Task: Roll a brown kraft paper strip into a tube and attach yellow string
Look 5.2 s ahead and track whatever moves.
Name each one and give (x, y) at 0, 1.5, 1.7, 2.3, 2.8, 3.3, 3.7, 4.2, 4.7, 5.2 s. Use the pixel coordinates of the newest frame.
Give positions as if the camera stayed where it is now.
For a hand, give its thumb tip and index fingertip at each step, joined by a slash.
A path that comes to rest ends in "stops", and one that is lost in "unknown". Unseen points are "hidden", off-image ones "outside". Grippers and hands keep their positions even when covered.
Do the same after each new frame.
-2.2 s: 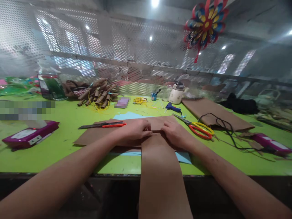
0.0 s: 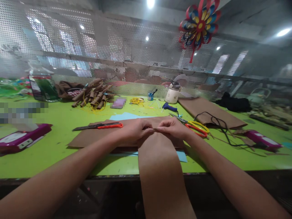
long brown kraft paper strip: (162, 170) (168, 169) (166, 169) (162, 157) (171, 151) (158, 164) (155, 169) (156, 171) (158, 178) (156, 177)
left hand: (155, 130)/(150, 136) (150, 129)/(145, 135) (149, 128)/(143, 133) (148, 120)/(144, 123) (155, 130)/(157, 130) (153, 131)/(153, 135) (148, 133)/(148, 136) (144, 135)/(145, 137) (145, 136)/(142, 139) (148, 133)/(144, 138)
right hand: (157, 130)/(159, 133) (163, 124)/(165, 125) (164, 123)/(166, 125) (168, 116)/(163, 114) (165, 122)/(160, 122) (155, 129)/(158, 133) (156, 134)/(156, 136) (157, 134)/(157, 137) stops

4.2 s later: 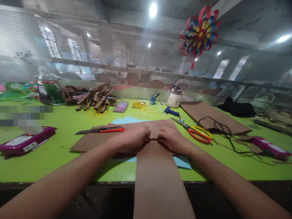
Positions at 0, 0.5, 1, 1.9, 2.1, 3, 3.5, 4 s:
long brown kraft paper strip: (158, 178) (161, 185) (159, 184) (157, 173) (158, 172) (164, 172) (165, 170) (163, 170)
left hand: (147, 140)/(147, 142) (147, 141)/(145, 143) (151, 138)/(146, 142) (156, 133)/(157, 135) (158, 133)/(159, 135) (155, 135)/(151, 140) (152, 134)/(147, 139) (160, 134)/(162, 138)
right hand: (160, 139)/(160, 142) (161, 141)/(162, 144) (161, 140)/(162, 143) (161, 133)/(160, 135) (161, 132)/(161, 134) (163, 131)/(160, 134) (164, 131)/(163, 134) (161, 135)/(155, 135)

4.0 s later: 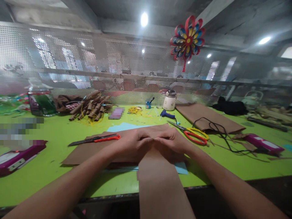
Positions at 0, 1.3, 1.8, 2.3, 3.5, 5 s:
long brown kraft paper strip: (160, 178) (178, 172) (191, 176) (202, 180) (157, 196) (160, 186)
left hand: (155, 140)/(158, 144) (153, 140)/(157, 140) (149, 132)/(151, 131) unknown
right hand: (157, 140)/(151, 141) (162, 141)/(153, 133) unknown

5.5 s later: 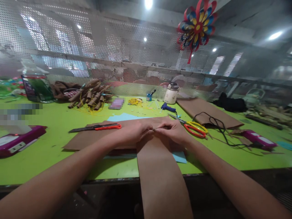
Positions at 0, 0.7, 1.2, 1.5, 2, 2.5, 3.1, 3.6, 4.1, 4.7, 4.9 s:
long brown kraft paper strip: (161, 172) (165, 170) (166, 169) (174, 165) (182, 163) (227, 160) (168, 178) (164, 180) (164, 183) (160, 175) (158, 174)
left hand: (154, 132)/(155, 135) (152, 130)/(155, 136) (148, 128)/(142, 135) (152, 127)/(150, 136) (155, 129)/(157, 135) (151, 127)/(150, 133) (148, 133)/(148, 136) (147, 135)/(145, 137) (145, 136)/(144, 138) (148, 125)/(144, 131) (149, 126)/(147, 132)
right hand: (157, 131)/(157, 132) (162, 125)/(162, 127) (165, 121)/(163, 122) (166, 121)/(159, 115) unknown

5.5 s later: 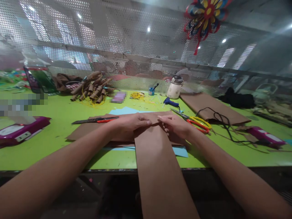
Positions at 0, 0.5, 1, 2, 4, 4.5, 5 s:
long brown kraft paper strip: (159, 167) (163, 168) (163, 169) (164, 167) (186, 157) (167, 147) (185, 167)
left hand: (154, 124)/(154, 130) (155, 125)/(153, 132) (156, 125)/(153, 131) (149, 125)/(140, 129) (159, 123)/(158, 127) (153, 121)/(156, 117) unknown

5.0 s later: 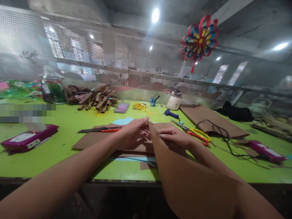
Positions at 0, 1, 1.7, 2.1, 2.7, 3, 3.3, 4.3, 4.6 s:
long brown kraft paper strip: (187, 179) (161, 185) (162, 190) (162, 192) (162, 194) (158, 186) (157, 182) (160, 181) (161, 181)
right hand: (160, 137)/(154, 137) (156, 140)/(155, 141) (158, 141)/(157, 143) (159, 142)/(161, 143) (162, 144)/(162, 145) (161, 141)/(161, 143) (162, 139)/(162, 142) (161, 136)/(163, 140) (161, 136)/(163, 140)

